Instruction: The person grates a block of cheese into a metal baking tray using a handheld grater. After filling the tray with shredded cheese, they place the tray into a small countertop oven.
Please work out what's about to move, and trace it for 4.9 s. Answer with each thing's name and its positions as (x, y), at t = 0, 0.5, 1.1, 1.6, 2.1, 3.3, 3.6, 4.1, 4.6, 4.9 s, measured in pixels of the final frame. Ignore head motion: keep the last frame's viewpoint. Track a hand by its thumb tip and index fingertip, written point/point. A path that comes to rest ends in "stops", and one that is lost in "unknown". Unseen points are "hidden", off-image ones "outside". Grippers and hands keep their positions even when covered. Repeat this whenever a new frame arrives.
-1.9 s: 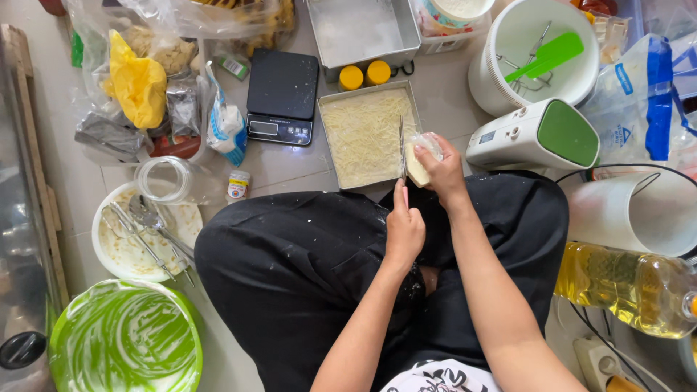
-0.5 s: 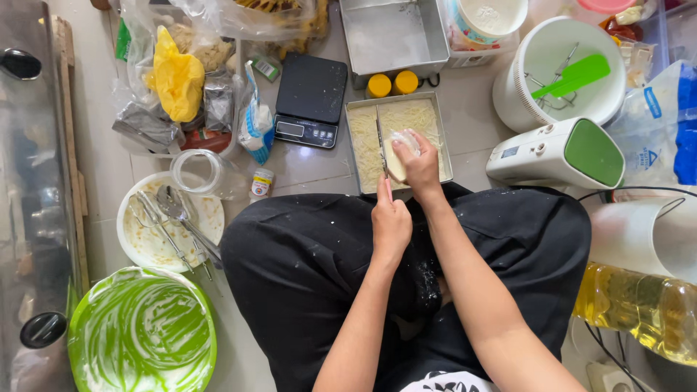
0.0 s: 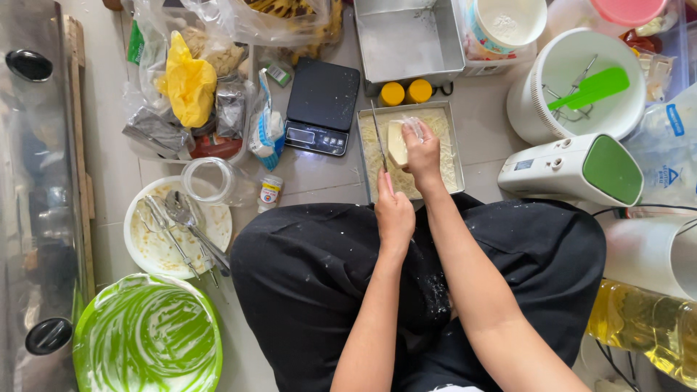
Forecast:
partly wrapped cheese block: (401, 140) (411, 132) (437, 145) (449, 189) (474, 156) (416, 130) (410, 124) (440, 126) (475, 144) (477, 136)
pink-handled metal grater: (380, 145) (383, 129) (413, 129) (406, 128) (427, 133) (401, 122) (397, 120) (412, 123) (464, 126) (464, 136)
left hand: (396, 197)/(383, 163) (400, 179)/(386, 150) (418, 185)/(412, 150) (425, 174)/(404, 149) (432, 175)/(422, 156) (411, 168)/(405, 140) (406, 167)/(400, 141) (418, 168)/(411, 141) (460, 174)/(458, 146) (459, 187)/(457, 158)
right hand: (406, 125)/(404, 122) (420, 116)/(413, 117) (435, 132)/(437, 129) (445, 163)/(431, 157) (490, 131)/(460, 145) (409, 111)/(412, 116) (406, 104)/(408, 107) (444, 105)/(441, 113) (475, 123)/(473, 131) (486, 114)/(481, 123)

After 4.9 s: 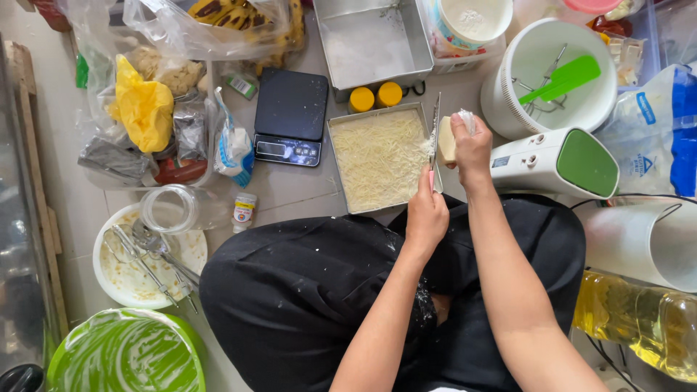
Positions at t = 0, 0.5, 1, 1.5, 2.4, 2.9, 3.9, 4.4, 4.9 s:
partly wrapped cheese block: (450, 138) (451, 169) (435, 192) (427, 176) (458, 159) (456, 155) (425, 124) (398, 117) (374, 138)
pink-handled metal grater: (435, 140) (436, 159) (415, 182) (413, 183) (446, 173) (430, 154) (414, 143) (380, 126) (350, 146)
left hand: (433, 193)/(430, 164) (442, 210)/(435, 179) (424, 231)/(414, 198) (420, 234)/(412, 201) (444, 227)/(438, 194) (437, 201)/(429, 172) (424, 195)/(415, 163) (398, 178)/(386, 149) (376, 196)/(359, 166)
right hand: (457, 115)/(453, 124) (448, 149)/(447, 154) (433, 172)/(433, 176) (426, 156)/(425, 158) (464, 139)/(460, 145) (463, 132)/(457, 137) (431, 101)/(430, 106) (397, 96)/(397, 102) (365, 118)/(366, 117)

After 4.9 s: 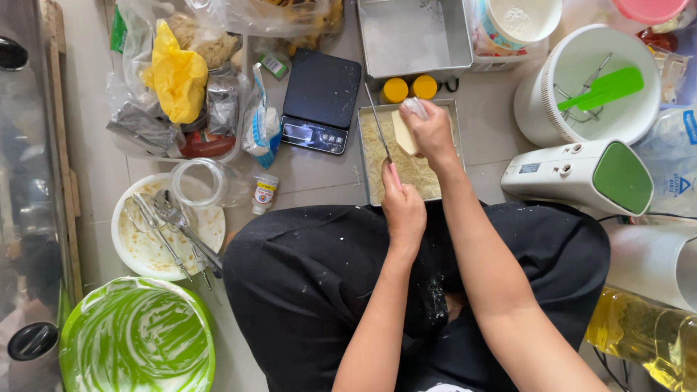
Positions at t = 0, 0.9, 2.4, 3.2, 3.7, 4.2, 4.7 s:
partly wrapped cheese block: (405, 130) (467, 184) (479, 181) (484, 125) (472, 120) (467, 119) (439, 165)
pink-handled metal grater: (382, 135) (452, 170) (465, 161) (461, 138) (458, 111) (455, 120) (423, 143)
left hand: (404, 189)/(389, 156) (458, 230)/(450, 195) (472, 217)/(464, 182) (466, 191)/(462, 157) (469, 160)/(461, 127) (459, 170)/(453, 138) (438, 199)/(427, 166)
right hand: (399, 109)/(400, 107) (463, 161)/(462, 166) (473, 158)/(476, 160) (494, 102)/(490, 109) (473, 97)/(471, 105) (473, 96)/(469, 100) (429, 146)/(431, 143)

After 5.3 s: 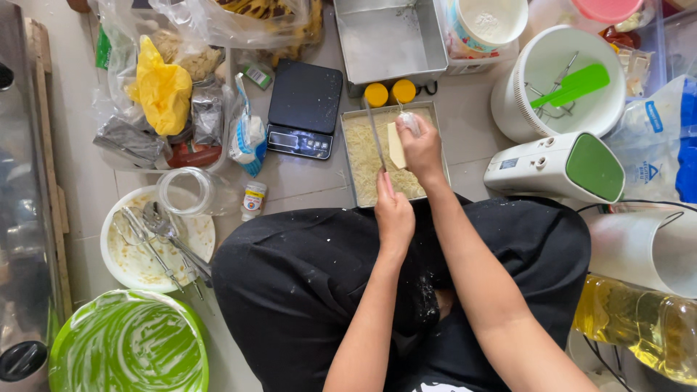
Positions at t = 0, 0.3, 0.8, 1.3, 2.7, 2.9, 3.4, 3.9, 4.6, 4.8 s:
partly wrapped cheese block: (399, 142) (398, 172) (438, 169) (436, 164) (479, 147) (481, 121) (462, 132) stops
pink-handled metal grater: (378, 145) (382, 166) (409, 166) (417, 161) (455, 157) (463, 143) stops
square baking tray of batter and shredded cheese: (393, 154) (393, 154) (393, 154) (393, 154) (393, 154) (393, 154) (396, 156) (400, 161) (443, 193) (442, 249)
left hand: (397, 197)/(383, 166) (401, 215)/(387, 184) (421, 221)/(411, 186) (428, 215)/(418, 180) (486, 205)/(467, 181) (421, 178)/(401, 160) (355, 177)/(350, 175) (360, 178)/(359, 181) (391, 231)/(353, 171) (380, 299)/(337, 229)
right hand: (394, 121)/(397, 121) (388, 153)/(388, 151) (442, 148)/(438, 149) (437, 141)/(432, 143) (492, 135)/(507, 128) (481, 109)/(508, 101) (448, 131)/(454, 133) (446, 162)/(449, 164) (523, 174)/(524, 162) (562, 185)/(520, 142)

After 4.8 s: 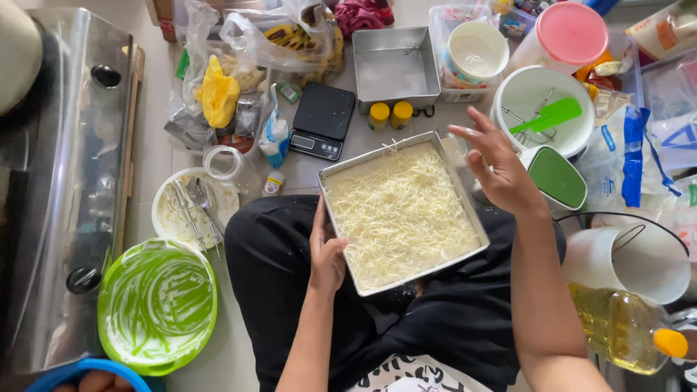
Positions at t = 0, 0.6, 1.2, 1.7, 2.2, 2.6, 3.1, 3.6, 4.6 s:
square baking tray of batter and shredded cheese: (402, 213) (330, 233) (139, 258) (49, 198) (131, 114) (154, 113) (192, 62) (3, 198) outside
metal oven door with glass window: hidden outside outside outside outside outside outside outside (5, 384)
left hand: (346, 239)/(322, 189) (265, 301)/(223, 244) (57, 374)/(8, 348) outside outside outside outside (47, 386)/outside outside
right hand: (468, 149)/(449, 125) (386, 188)/(339, 194) (230, 243)/(213, 228) (136, 194)/(137, 183) (162, 119)/(161, 131) (183, 108)/(178, 113) (220, 73)/(214, 91) (60, 175)/(80, 180) outside

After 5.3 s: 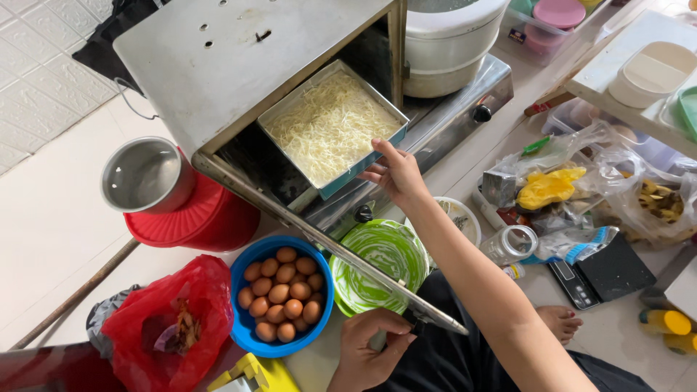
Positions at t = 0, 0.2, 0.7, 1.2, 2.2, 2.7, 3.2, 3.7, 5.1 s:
square baking tray of batter and shredded cheese: (333, 127) (333, 129) (375, 163) (371, 165) (337, 141) (329, 129) (322, 121) (322, 122) (323, 115)
metal oven door with glass window: (327, 242) (328, 244) (322, 254) (319, 253) (324, 249) (325, 244) (323, 241) (325, 239) (349, 209)
left hand: (414, 332)/(404, 334) (416, 329)/(408, 332) (405, 341)/(395, 344) (405, 341)/(395, 343) (408, 335)/(398, 337) (405, 328)/(395, 330) (406, 330)/(398, 328) (409, 328)/(401, 326) (448, 293)/(447, 294)
right hand: (372, 142)/(372, 147) (375, 144)/(375, 149) (423, 182)/(435, 192) (417, 183)/(427, 191) (378, 154)/(384, 158) (367, 142)/(368, 146) (352, 132)/(353, 135) (355, 130)/(353, 145) (464, 152)/(455, 147)

